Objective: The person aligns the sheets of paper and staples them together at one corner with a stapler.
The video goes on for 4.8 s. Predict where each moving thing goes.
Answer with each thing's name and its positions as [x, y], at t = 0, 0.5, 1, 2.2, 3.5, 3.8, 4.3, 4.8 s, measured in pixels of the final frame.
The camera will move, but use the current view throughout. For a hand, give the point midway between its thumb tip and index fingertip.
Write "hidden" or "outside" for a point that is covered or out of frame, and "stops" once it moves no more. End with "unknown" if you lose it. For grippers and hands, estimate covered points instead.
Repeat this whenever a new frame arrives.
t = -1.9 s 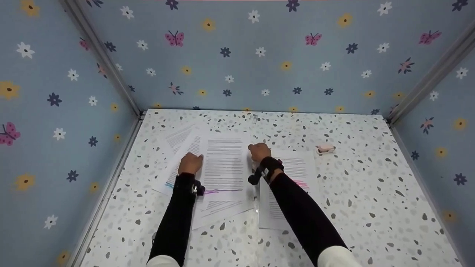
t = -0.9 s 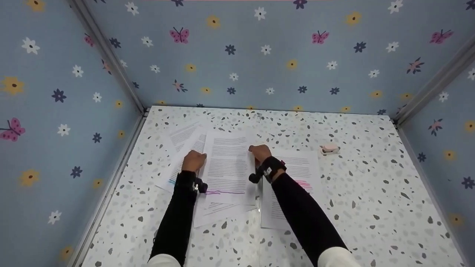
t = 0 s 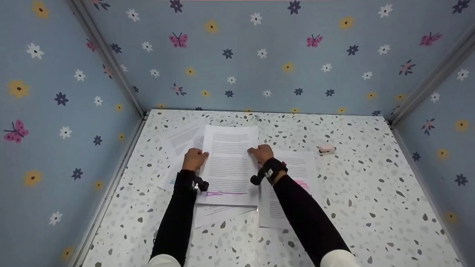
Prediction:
printed sheet with thin purple underline: [229, 163] [244, 158] [270, 160] [292, 186] stops
left hand: [198, 152] [212, 145] [236, 147] [260, 173] stops
right hand: [247, 148] [262, 142] [286, 145] [308, 172] [309, 173] [308, 172] [307, 167] [307, 166]

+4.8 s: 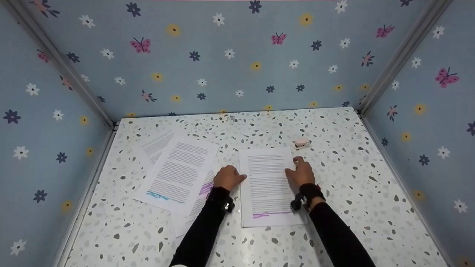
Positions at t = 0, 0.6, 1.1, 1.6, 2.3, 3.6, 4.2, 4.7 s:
printed sheet with short blue scribble: [180, 171] [180, 171] [180, 171] [180, 171] [182, 170] [199, 176] stops
left hand: [237, 175] [236, 175] [237, 174] [207, 153] [169, 171] stops
right hand: [285, 161] [284, 163] [284, 163] [285, 155] [255, 149] [235, 155] [223, 162] [217, 167]

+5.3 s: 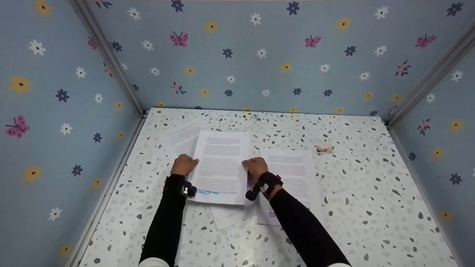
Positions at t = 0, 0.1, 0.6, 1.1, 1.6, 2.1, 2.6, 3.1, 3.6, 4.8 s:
printed sheet with short blue scribble: [220, 166] [221, 165] [233, 157] [256, 156] [274, 165] [290, 176] [290, 183] stops
left hand: [190, 159] [190, 160] [200, 152] [223, 151] [244, 160] [258, 171] [260, 177] [259, 181] stops
right hand: [241, 162] [241, 162] [253, 154] [274, 152] [295, 162] [310, 172] [312, 179] stops

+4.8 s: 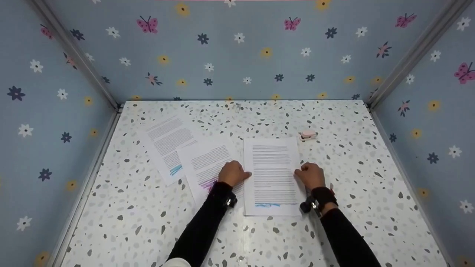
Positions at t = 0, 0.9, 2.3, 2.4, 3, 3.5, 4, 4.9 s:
left hand: [241, 172] [241, 172] [222, 164] [220, 166] [212, 162] [207, 156] [174, 146] [173, 157]
right hand: [295, 169] [293, 164] [295, 158] [297, 156] [291, 156] [290, 151] [253, 136] [231, 150]

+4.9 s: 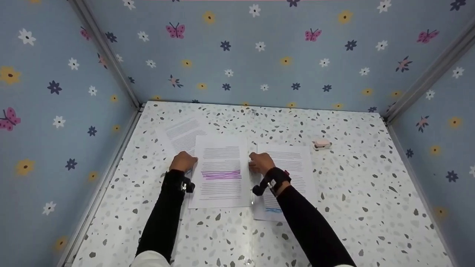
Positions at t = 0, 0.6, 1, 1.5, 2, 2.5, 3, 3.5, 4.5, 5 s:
printed sheet with wide purple highlight: [221, 171] [221, 169] [221, 168] [222, 160] [237, 151] [259, 150] [278, 156] [287, 167] [288, 180] [287, 182]
left hand: [188, 157] [193, 154] [190, 154] [189, 147] [202, 139] [224, 137] [244, 142] [253, 152] [254, 166] [255, 168]
right hand: [245, 154] [238, 157] [239, 156] [243, 149] [258, 141] [281, 138] [300, 146] [307, 156] [307, 171] [309, 173]

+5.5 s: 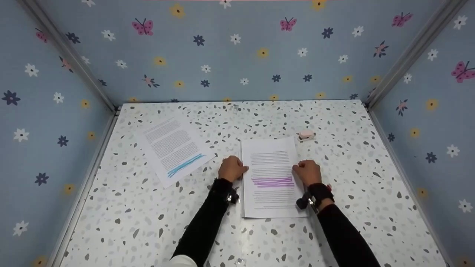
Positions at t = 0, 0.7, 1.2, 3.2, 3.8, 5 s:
printed sheet with long blue lines: [173, 148] [173, 148] [173, 148] [173, 148] [169, 149] [196, 171]
right hand: [294, 166] [293, 166] [291, 164] [293, 154] [293, 155] [284, 159]

